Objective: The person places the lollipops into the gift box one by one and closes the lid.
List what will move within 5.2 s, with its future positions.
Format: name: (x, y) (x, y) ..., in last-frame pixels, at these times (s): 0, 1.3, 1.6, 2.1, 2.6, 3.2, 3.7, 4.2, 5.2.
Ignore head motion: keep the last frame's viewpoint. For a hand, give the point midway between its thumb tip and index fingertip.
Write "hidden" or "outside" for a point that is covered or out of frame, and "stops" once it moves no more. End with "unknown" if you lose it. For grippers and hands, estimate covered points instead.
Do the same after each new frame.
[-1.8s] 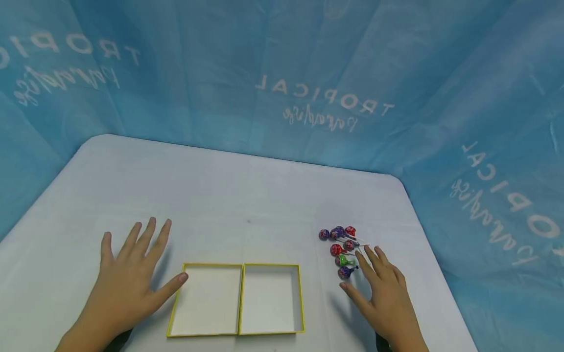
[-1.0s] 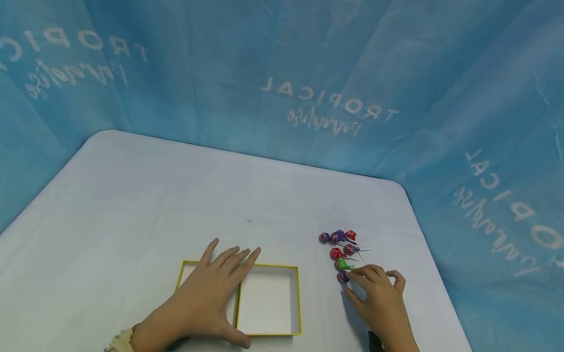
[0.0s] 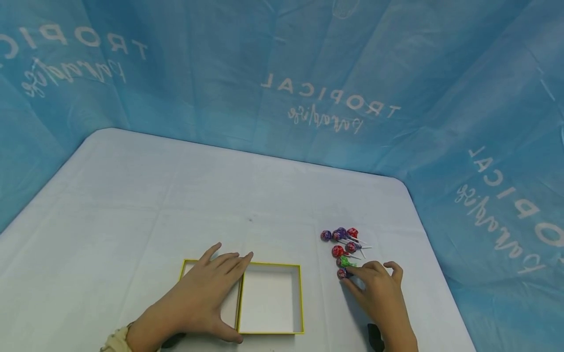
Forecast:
purple lollipop: (343, 274) (326, 277) (300, 291) (271, 305) (260, 318) (254, 322) (255, 320) stops
right hand: (346, 278) (327, 282) (301, 296) (271, 310) (258, 321) (254, 324) (255, 324) (255, 323) (298, 282)

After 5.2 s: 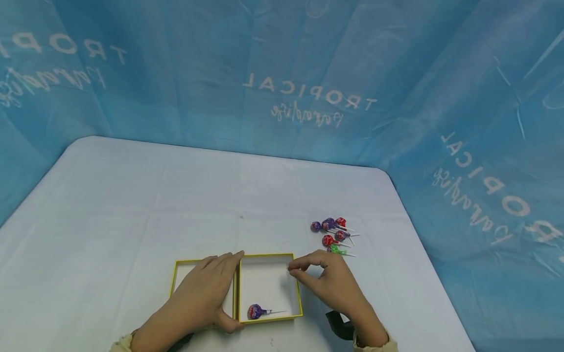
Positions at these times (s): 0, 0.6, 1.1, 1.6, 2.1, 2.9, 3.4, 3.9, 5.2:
green lollipop: (335, 249) (335, 249) (335, 249) (335, 249) (334, 250) (333, 248) (333, 251) (326, 253) (276, 271)
right hand: (292, 271) (324, 257) (336, 256) (338, 257) (337, 253) (335, 250) (334, 253) (329, 256) (276, 274)

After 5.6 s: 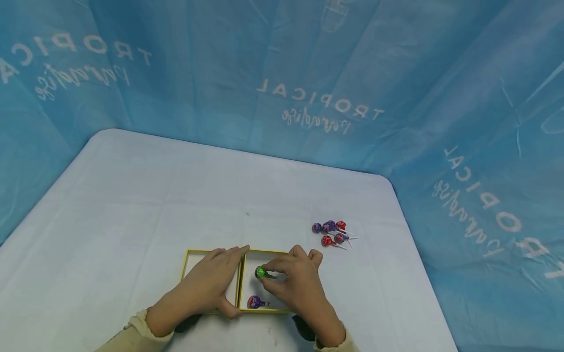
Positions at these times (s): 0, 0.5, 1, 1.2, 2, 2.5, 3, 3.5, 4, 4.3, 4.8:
green lollipop: (261, 272) (257, 283) (254, 290) stops
right hand: (261, 275) (257, 287) (256, 294) (255, 293) (258, 289) (275, 276) (300, 262) (315, 255) (327, 249) (331, 245) (331, 237)

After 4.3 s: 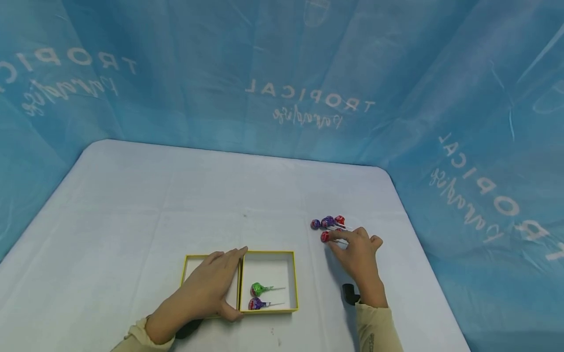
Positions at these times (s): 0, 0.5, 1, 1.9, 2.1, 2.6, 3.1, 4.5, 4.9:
red lollipop: (325, 237) (326, 236) (325, 236) (325, 236) (325, 236) (322, 235) (312, 238) (290, 245) (278, 252)
right hand: (330, 241) (329, 233) (327, 238) (326, 237) (326, 237) (323, 236) (314, 239) (292, 249) (280, 255)

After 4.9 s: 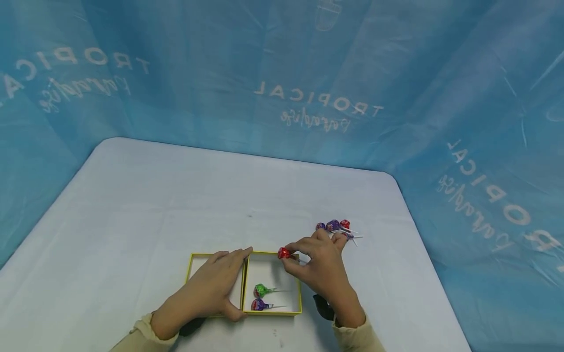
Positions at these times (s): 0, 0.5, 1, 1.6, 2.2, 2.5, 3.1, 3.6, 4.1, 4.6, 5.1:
red lollipop: (284, 253) (272, 259) (267, 262) (266, 266) (265, 272) (265, 276) stops
right hand: (285, 256) (273, 261) (267, 265) (267, 268) (266, 274) (266, 278) (266, 280) (266, 281) (265, 281) (272, 273) (281, 264)

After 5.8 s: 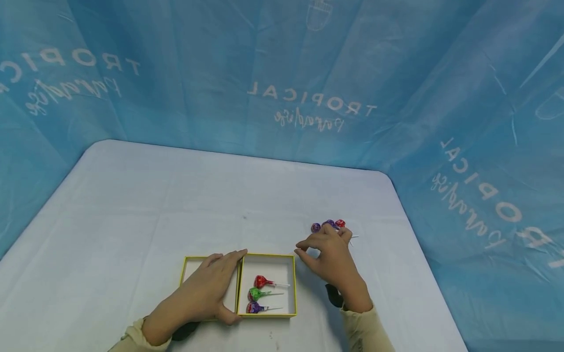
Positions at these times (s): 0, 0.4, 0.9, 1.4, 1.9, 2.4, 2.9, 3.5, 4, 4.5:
purple lollipop: (316, 228) (316, 228) (316, 227) (316, 228) (316, 228) (316, 229) (313, 229) (311, 229) (303, 234) (297, 238)
right hand: (298, 251) (309, 238) (315, 227) (316, 226) (317, 229) (317, 229) (314, 230) (311, 232) (303, 236) (296, 240)

